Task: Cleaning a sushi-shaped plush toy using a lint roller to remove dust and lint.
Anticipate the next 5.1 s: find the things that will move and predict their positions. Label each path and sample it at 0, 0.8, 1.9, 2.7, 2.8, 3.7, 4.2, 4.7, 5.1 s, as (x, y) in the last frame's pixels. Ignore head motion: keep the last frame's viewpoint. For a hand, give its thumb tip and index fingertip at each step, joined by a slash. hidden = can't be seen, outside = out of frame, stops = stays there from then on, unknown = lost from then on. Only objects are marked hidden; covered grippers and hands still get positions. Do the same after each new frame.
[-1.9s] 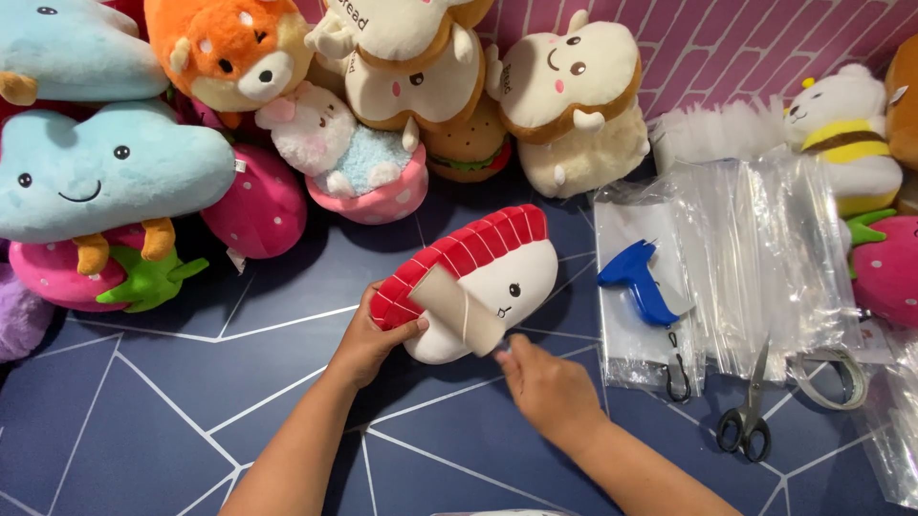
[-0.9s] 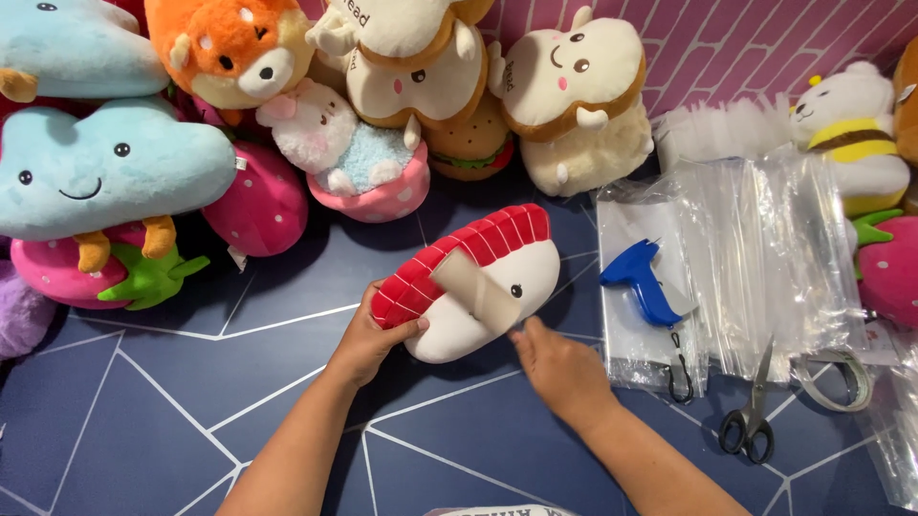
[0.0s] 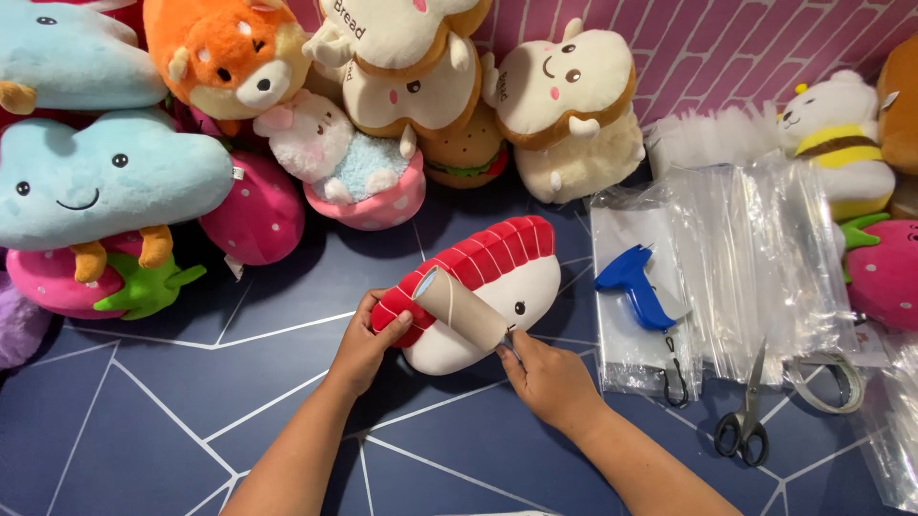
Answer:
lint roller with light blue handle: (465, 311) (468, 308) (469, 306) (498, 282) (516, 270) (491, 288) (490, 289) (462, 315) (595, 235)
left hand: (409, 314)/(402, 302) (410, 315)/(394, 279) (411, 310)/(406, 297) (420, 310)/(401, 286) (416, 313)/(396, 272) (433, 354)/(400, 269) (425, 331)/(408, 284) (425, 340)/(407, 278) (427, 344)/(405, 276)
right hand: (504, 354)/(518, 358) (506, 351)/(514, 347) (500, 345)/(512, 349) (524, 328)/(523, 342) (539, 316)/(537, 336) (518, 328)/(529, 347) (517, 327)/(525, 342) (505, 355)/(516, 358) (604, 281)/(617, 305)

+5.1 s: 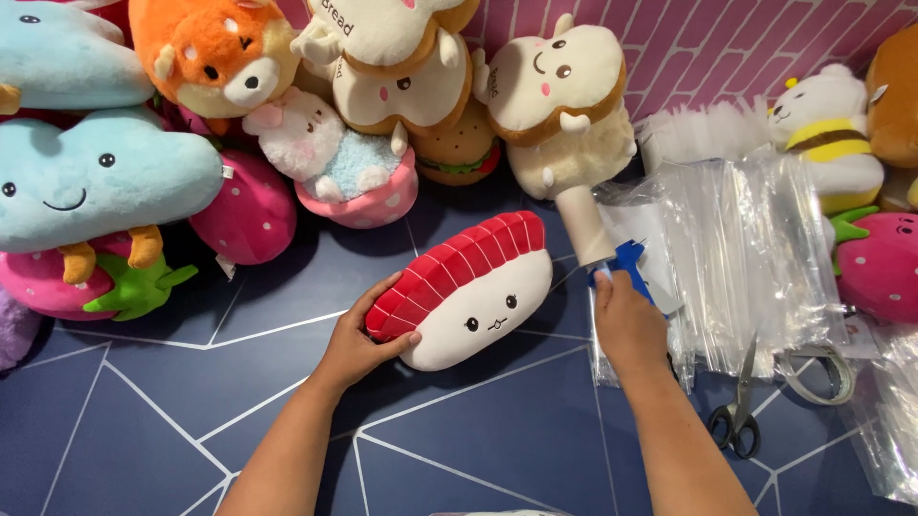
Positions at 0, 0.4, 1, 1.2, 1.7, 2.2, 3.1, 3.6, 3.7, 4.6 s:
lint roller with light blue handle: (587, 231) (451, 321) (590, 231) (590, 226) (609, 266) (529, 260) (573, 231) (581, 240) (579, 236) (484, 270)
right hand: (596, 276)/(610, 300) (496, 358)/(504, 340) (600, 274)/(614, 298) (599, 276)/(603, 290) (546, 307)/(550, 315) (514, 315)/(521, 292) (549, 295)/(557, 293) (545, 302)/(553, 304) (550, 300)/(558, 300) (518, 325)/(521, 301)

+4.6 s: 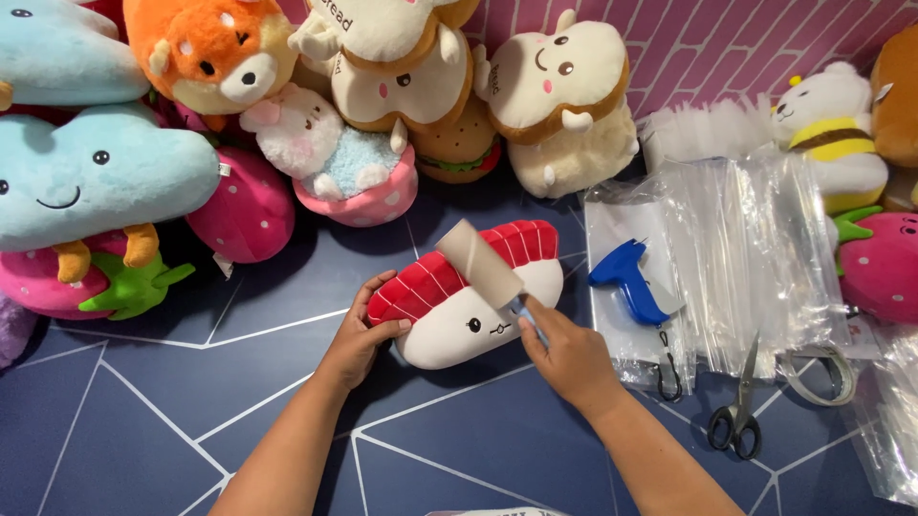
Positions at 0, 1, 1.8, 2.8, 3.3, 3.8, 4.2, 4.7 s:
red and white sushi plush toy: (469, 294) (440, 289) (469, 289) (471, 284) (446, 303) (449, 299) (453, 306) (447, 322)
lint roller with light blue handle: (485, 269) (505, 252) (495, 293) (444, 321) (578, 232) (598, 237) (634, 247) (637, 267)
left hand: (411, 325)/(394, 276) (356, 278)/(365, 276) (397, 298)/(394, 291) (394, 298)/(387, 285) (355, 306)/(350, 278) (394, 297)/(369, 272) (406, 317)/(375, 281) (390, 293)/(377, 293)
right hand: (520, 325)/(522, 301) (527, 313)/(539, 304) (469, 341)/(497, 334) (459, 384)/(476, 385) (530, 301)/(551, 309) (524, 316)/(559, 317) (528, 315)/(566, 322) (522, 337)/(557, 330)

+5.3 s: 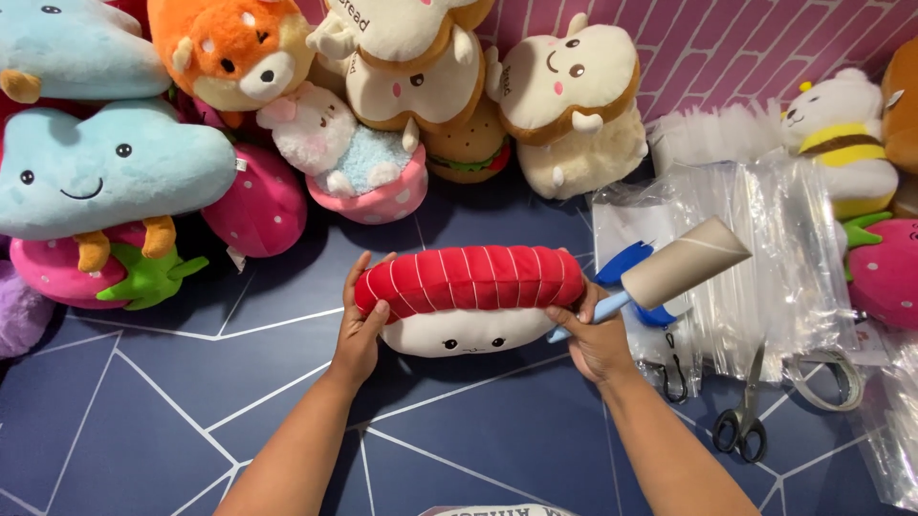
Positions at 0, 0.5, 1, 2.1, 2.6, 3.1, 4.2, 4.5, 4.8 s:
red and white sushi plush toy: (468, 300) (448, 325) (453, 313) (460, 335) (462, 328) (463, 332) (454, 311) (453, 327) (461, 316)
lint roller with light blue handle: (678, 267) (653, 318) (675, 315) (666, 341) (677, 305) (683, 341) (531, 284) (506, 323) (548, 255)
left hand: (386, 299)/(367, 254) (365, 269)/(385, 288) (358, 272)/(371, 275) (397, 293)/(393, 282) (411, 317)/(395, 297) (403, 305)/(391, 308) (378, 318)/(370, 260) (402, 323)/(372, 275) (415, 330)/(397, 279)
right hand: (541, 307)/(584, 320) (522, 347)/(557, 355) (532, 329)/(562, 347) (525, 341)/(551, 353) (534, 323)/(546, 335) (532, 342)/(562, 352) (530, 332)/(536, 303) (531, 331)/(529, 325) (534, 304)/(548, 283)

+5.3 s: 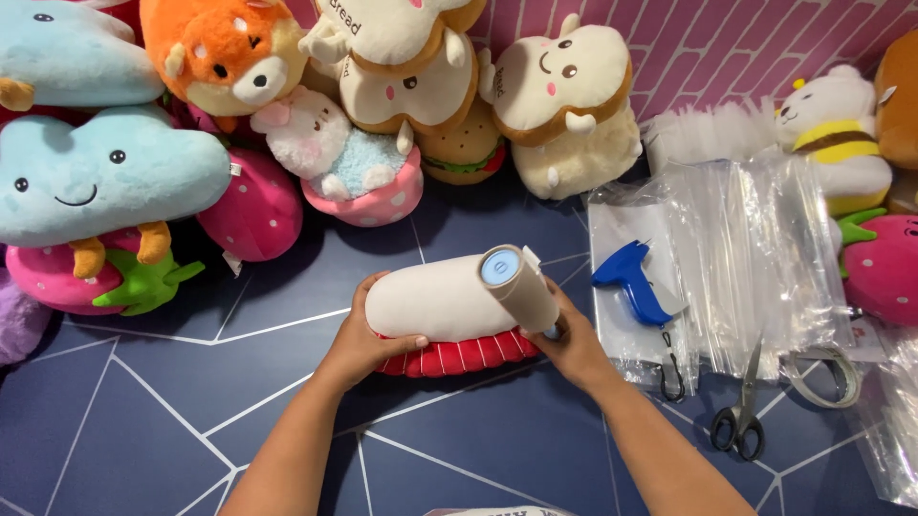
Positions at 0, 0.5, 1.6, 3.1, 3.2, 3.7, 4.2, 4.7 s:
red and white sushi plush toy: (455, 314) (449, 278) (468, 288) (465, 287) (464, 290) (462, 291) (464, 291) (448, 280)
lint roller with light blue handle: (521, 292) (496, 275) (438, 315) (447, 324) (457, 315) (532, 254) (514, 265) (462, 310)
left hand: (433, 341)/(389, 272) (425, 304)/(375, 277) (425, 331)/(391, 286) (424, 318)/(391, 278) (429, 320)/(396, 280) (426, 320)/(392, 279) (426, 323)/(395, 281) (415, 308)/(378, 273)
right hand: (517, 335)/(516, 307) (511, 335)/(524, 308) (483, 350)/(484, 325) (488, 360)/(496, 346) (497, 350)/(506, 340) (551, 305)/(563, 313) (540, 310)/(550, 306) (499, 343)/(516, 347)

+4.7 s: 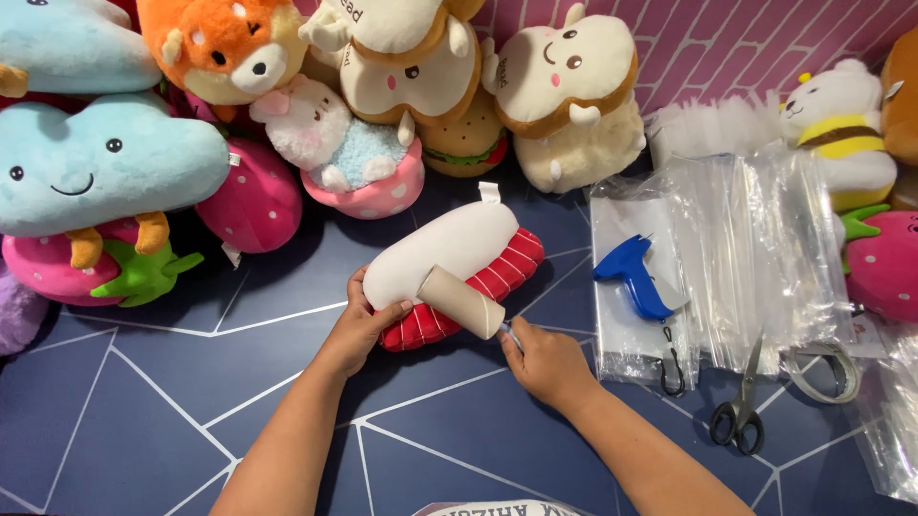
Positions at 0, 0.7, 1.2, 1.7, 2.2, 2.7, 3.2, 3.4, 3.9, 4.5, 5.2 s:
red and white sushi plush toy: (452, 275) (452, 274) (459, 265) (472, 303) (470, 276) (467, 278) (468, 279) (468, 283) (463, 284) (460, 278) (452, 271)
lint roller with light blue handle: (465, 305) (441, 324) (584, 225) (549, 243) (447, 324) (562, 238) (500, 273) (589, 222) (569, 233) (486, 288) (438, 323)
left hand: (418, 303)/(381, 267) (414, 302)/(379, 267) (420, 318)/(381, 274) (421, 334)/(422, 285) (413, 325)/(409, 274) (419, 323)/(403, 269) (417, 326)/(403, 271) (415, 326)/(404, 270) (367, 295)/(358, 266) (403, 295)/(378, 270) (388, 286)/(377, 266)
right hand: (502, 339)/(518, 342) (488, 356)/(499, 350) (593, 269)/(579, 300) (569, 286)/(565, 307) (490, 357)/(509, 362) (578, 291)/(582, 308) (528, 322)/(542, 307) (597, 265)/(592, 299) (538, 289)/(559, 295) (515, 337)/(524, 333) (478, 366)/(496, 367)

